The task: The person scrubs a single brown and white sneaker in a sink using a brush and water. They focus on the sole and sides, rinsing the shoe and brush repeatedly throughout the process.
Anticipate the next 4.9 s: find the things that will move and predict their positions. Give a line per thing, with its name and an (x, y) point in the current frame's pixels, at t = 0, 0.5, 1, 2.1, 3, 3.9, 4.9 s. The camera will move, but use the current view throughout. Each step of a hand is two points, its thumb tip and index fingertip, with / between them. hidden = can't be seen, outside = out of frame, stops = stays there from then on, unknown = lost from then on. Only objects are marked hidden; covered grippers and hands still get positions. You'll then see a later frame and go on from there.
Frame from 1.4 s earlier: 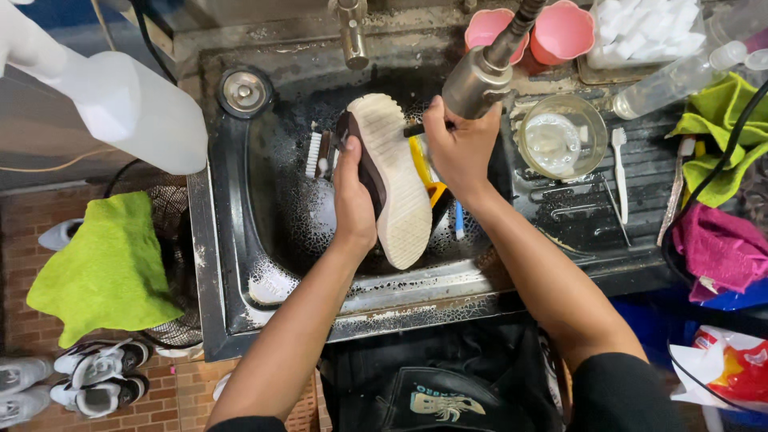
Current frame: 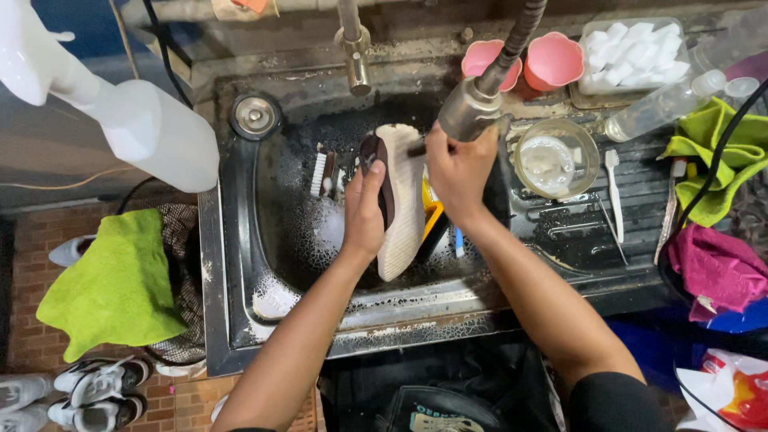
brown and white sneaker: (398, 200) (400, 201) (405, 202) (401, 205) (359, 196) (352, 195) (359, 197)
thin black scrubbing brush: (419, 150) (434, 140) (444, 138) (425, 147) (385, 228) (416, 255) (369, 244)
left hand: (386, 168)/(403, 165) (388, 167)/(404, 182) (395, 172)/(407, 187) (379, 164)/(396, 162) (331, 153)/(338, 153) (314, 156)/(334, 154) (322, 167)/(329, 153)
right hand: (445, 138)/(448, 127) (455, 123)/(447, 145) (462, 124)/(463, 150) (447, 134)/(457, 162) (386, 204)/(412, 229) (435, 229)/(447, 264) (377, 215)/(399, 242)

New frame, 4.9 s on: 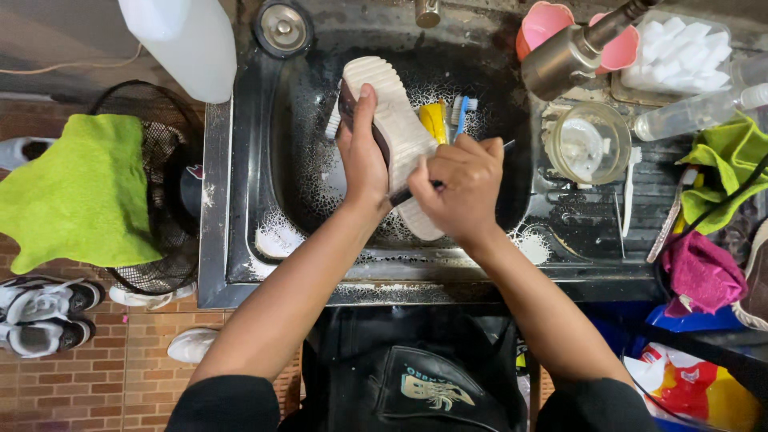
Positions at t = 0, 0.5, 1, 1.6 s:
thin black scrubbing brush: (406, 193) (408, 199) (407, 210) (412, 174)
left hand: (369, 99)/(371, 86) (360, 97)/(365, 88) (388, 90)/(380, 92) (391, 88)/(379, 85)
right hand: (422, 163)/(438, 196) (427, 171)/(447, 204) (412, 177)/(439, 208) (416, 143)/(445, 176)

